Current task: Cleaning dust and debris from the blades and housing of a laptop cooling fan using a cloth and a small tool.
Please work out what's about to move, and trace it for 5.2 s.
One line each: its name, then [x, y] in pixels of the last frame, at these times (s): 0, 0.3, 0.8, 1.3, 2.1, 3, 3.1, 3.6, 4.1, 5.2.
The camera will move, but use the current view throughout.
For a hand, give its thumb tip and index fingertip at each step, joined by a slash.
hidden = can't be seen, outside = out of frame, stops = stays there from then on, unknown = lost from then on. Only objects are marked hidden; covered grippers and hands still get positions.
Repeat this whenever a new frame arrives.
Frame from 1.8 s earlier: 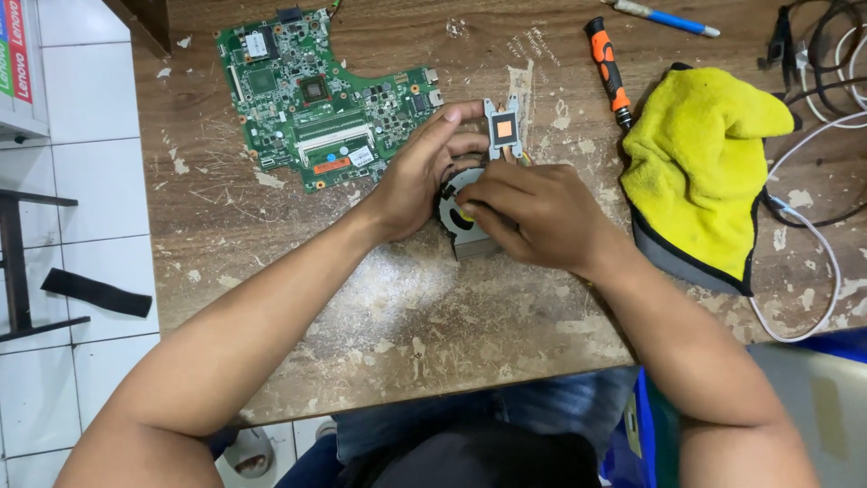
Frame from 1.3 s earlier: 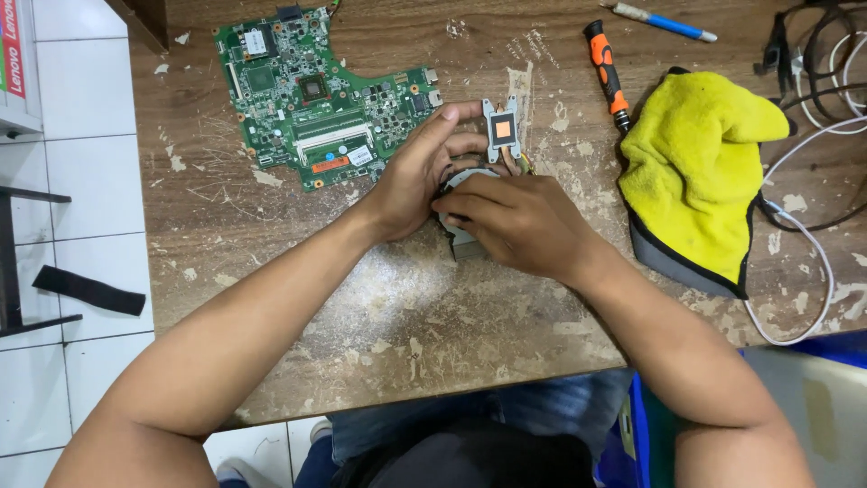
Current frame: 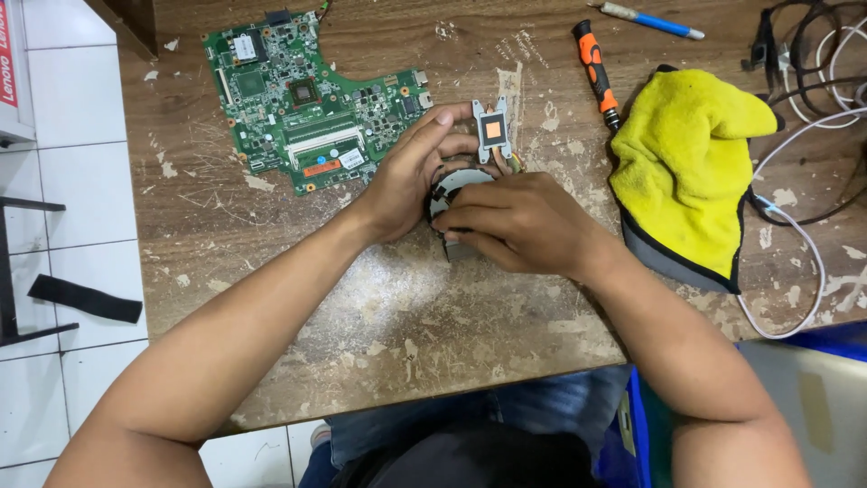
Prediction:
laptop cooling fan with heatsink: [463, 198] [472, 202] [486, 211] [489, 212] [489, 210] [488, 208] [490, 209] [500, 214] stops
left hand: [436, 114]/[474, 103] [437, 121]/[476, 111] [442, 119]/[478, 108] [444, 119]/[483, 108] [448, 120]/[485, 108] [448, 121]/[482, 105] [447, 121]/[480, 106] [443, 118]/[468, 98] [456, 120]/[472, 93] [482, 191]/[461, 85]
right hand: [446, 231]/[440, 230] [473, 232]/[470, 230] [483, 216]/[478, 217] [480, 199]/[474, 200] [495, 171]/[490, 173] [490, 185]/[484, 188] [508, 169]/[505, 166] [498, 199]/[492, 200] [502, 200]/[491, 204] [515, 180]/[512, 182]

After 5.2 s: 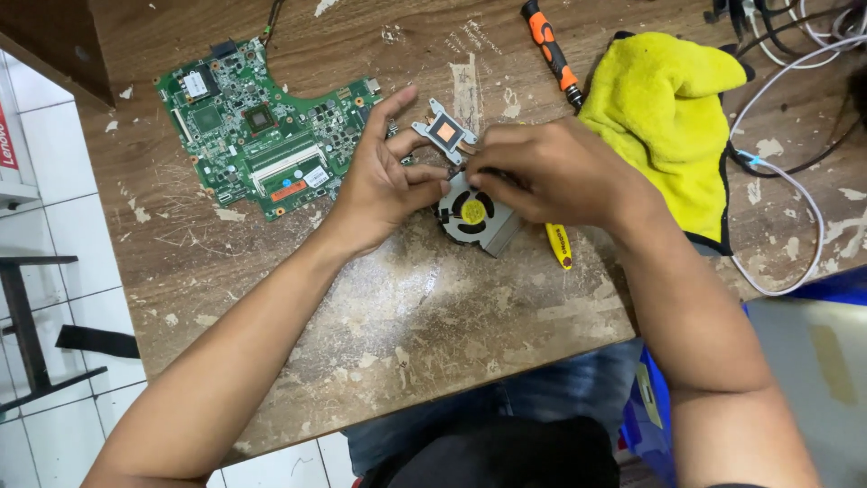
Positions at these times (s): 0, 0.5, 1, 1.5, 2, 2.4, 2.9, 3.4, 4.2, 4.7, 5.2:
laptop cooling fan with heatsink: [473, 205] [473, 205] [472, 205] [470, 205] [470, 206] [473, 205] [473, 201] [473, 203] [469, 207] [469, 208] [456, 214]
small black cleaning tool: [465, 169] [459, 170] hidden hidden hidden hidden [476, 154] [462, 165] [487, 164] [483, 160] [480, 157]
left hand: [450, 191]/[412, 88] [451, 190]/[417, 89] [446, 194]/[422, 92] [431, 184]/[425, 98] [425, 184]/[425, 101] [428, 181]/[424, 98] [440, 191]/[426, 103] [438, 192]/[425, 101] [433, 198]/[423, 113] [439, 199]/[429, 111] [424, 200]/[418, 108]
right hand: [473, 177]/[472, 179] [468, 166]/[464, 162] [464, 157]/[464, 157] [451, 187]/[445, 187] [446, 208]/[439, 206] [455, 190]/[447, 192] [455, 163]/[444, 166] [471, 158]/[473, 163] [479, 170]/[487, 171] [479, 174]/[487, 176] [492, 151]/[518, 127]

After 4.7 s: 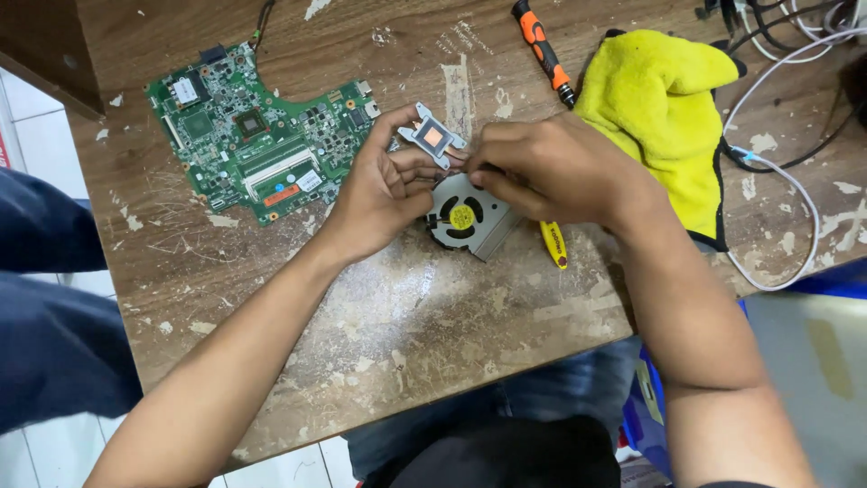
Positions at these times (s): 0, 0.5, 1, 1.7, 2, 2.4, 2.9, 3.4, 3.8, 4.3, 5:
laptop cooling fan with heatsink: [462, 209] [449, 215] [352, 239] [390, 208] [400, 209] [415, 207] [419, 196] [410, 204] [419, 199] [430, 193] [421, 192]
yellow microfiber cloth: [654, 131] [654, 131] [545, 123] [517, 151] [492, 171] [515, 167] [563, 164] [499, 177] [502, 175] [539, 178] [535, 180]
small black cleaning tool: [475, 161] [472, 158] [370, 187] hidden hidden hidden hidden hidden hidden hidden hidden
left hand: [432, 201]/[420, 113] [417, 203]/[408, 111] [314, 236]/[287, 241] [359, 168]/[334, 199] [368, 158]/[402, 142] [380, 162]/[405, 178] [397, 157]/[434, 149] [396, 139]/[414, 158] [392, 157]/[401, 166] [384, 169]/[397, 164] [381, 170]/[393, 166]
right hand: [470, 176]/[478, 177] [483, 152]/[508, 127] [457, 78]/[489, 42] [437, 178]/[430, 175] [413, 185]/[411, 178] [414, 193]/[405, 180] [490, 187]/[476, 173] [397, 213]/[382, 204] [402, 200]/[396, 191] [451, 183]/[442, 166] [426, 220]/[415, 207]

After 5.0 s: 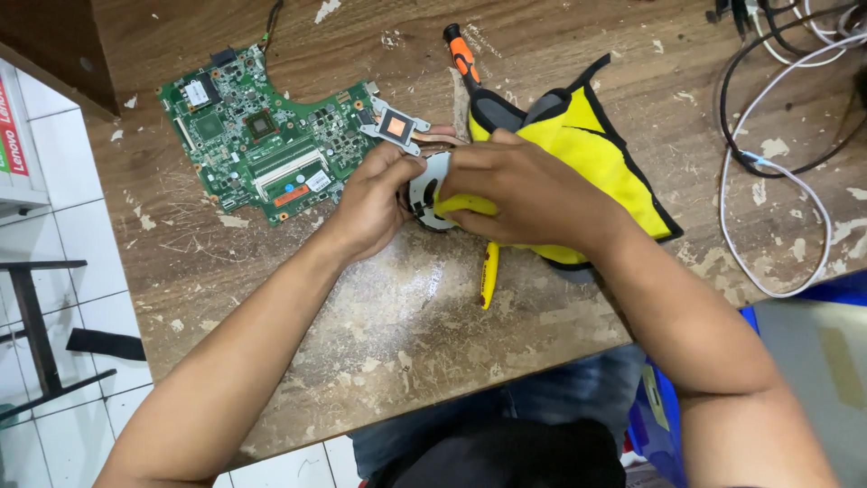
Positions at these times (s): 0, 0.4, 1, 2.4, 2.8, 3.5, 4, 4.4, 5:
laptop cooling fan with heatsink: [440, 188] [440, 185] [446, 187] [441, 194] [442, 199] [442, 226] [444, 227] [444, 208] [442, 202]
yellow microfiber cloth: [569, 174] [566, 175] [594, 166] [586, 188] [591, 186] [576, 182] [567, 187] [575, 186] [584, 189]
left hand: [401, 166]/[412, 162] [409, 165]/[418, 166] [399, 164]/[409, 163] [408, 172]/[422, 154] [419, 176]/[422, 156] [460, 204]/[472, 178] [463, 199]/[447, 199] [440, 186]/[445, 161] [445, 171]/[448, 146]
right hand: [451, 214]/[440, 201] [435, 233]/[423, 221] [481, 171]/[479, 154] [514, 168]/[516, 148] [502, 183]/[496, 165] [455, 177]/[455, 168] [459, 181]/[451, 165] [484, 183]/[477, 165] [496, 184]/[493, 170]

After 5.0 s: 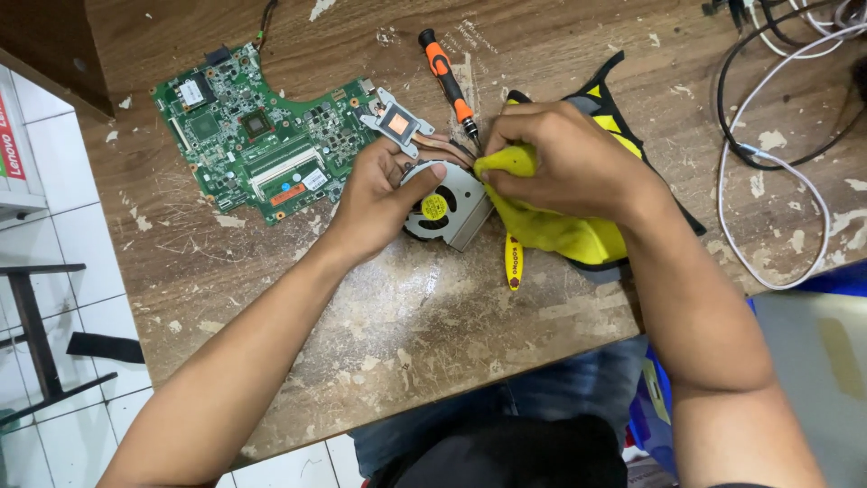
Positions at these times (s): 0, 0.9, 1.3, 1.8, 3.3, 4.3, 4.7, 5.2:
laptop cooling fan with heatsink: [438, 199] [434, 194] [435, 193] [423, 171] [419, 156] [439, 130] [443, 133] [449, 141]
yellow microfiber cloth: [580, 183] [588, 181] [571, 179] [573, 182] [576, 176] [572, 178] [558, 180] [555, 179]
left hand: [440, 168]/[443, 143] [442, 162]/[438, 143] [441, 160]/[442, 131] [390, 166]/[384, 141] [386, 148]/[374, 144] [414, 157]/[399, 172] [422, 155]/[427, 147] [428, 164]/[410, 189]
right hand: [492, 180]/[488, 166] [490, 181]/[493, 167] [476, 150]/[489, 139] [470, 205]/[451, 190] [481, 197]/[467, 184] [467, 158]/[471, 150] [458, 161]/[458, 155] [475, 148]/[481, 146]

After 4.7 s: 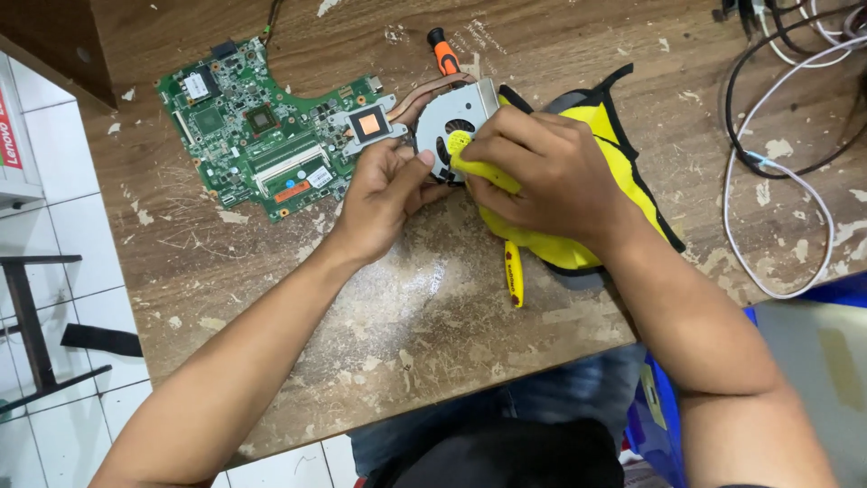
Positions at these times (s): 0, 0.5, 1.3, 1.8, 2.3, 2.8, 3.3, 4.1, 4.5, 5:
laptop cooling fan with heatsink: [452, 134] [459, 142] [463, 142] [466, 155] [473, 166] [474, 170] [458, 162] [437, 146] [446, 160] [438, 134]
yellow microfiber cloth: [569, 184] [564, 184] [560, 183] [559, 190] stops
left hand: [431, 156]/[435, 148] [436, 165]/[417, 189] [436, 162]/[434, 192] [430, 160]/[419, 196] [444, 173]/[429, 202] [442, 173]/[473, 179] [427, 155]/[450, 121] [402, 143]/[420, 98] [408, 149]/[438, 119] [401, 138]/[413, 100]
right hand: [468, 163]/[468, 157] [484, 150]/[491, 148] [449, 183]/[448, 172] [505, 117]/[517, 111] [484, 124]/[496, 116] [465, 148]/[463, 136] [492, 125]/[501, 111] [485, 152]/[488, 138] [497, 127]/[508, 119] [472, 166]/[478, 157]

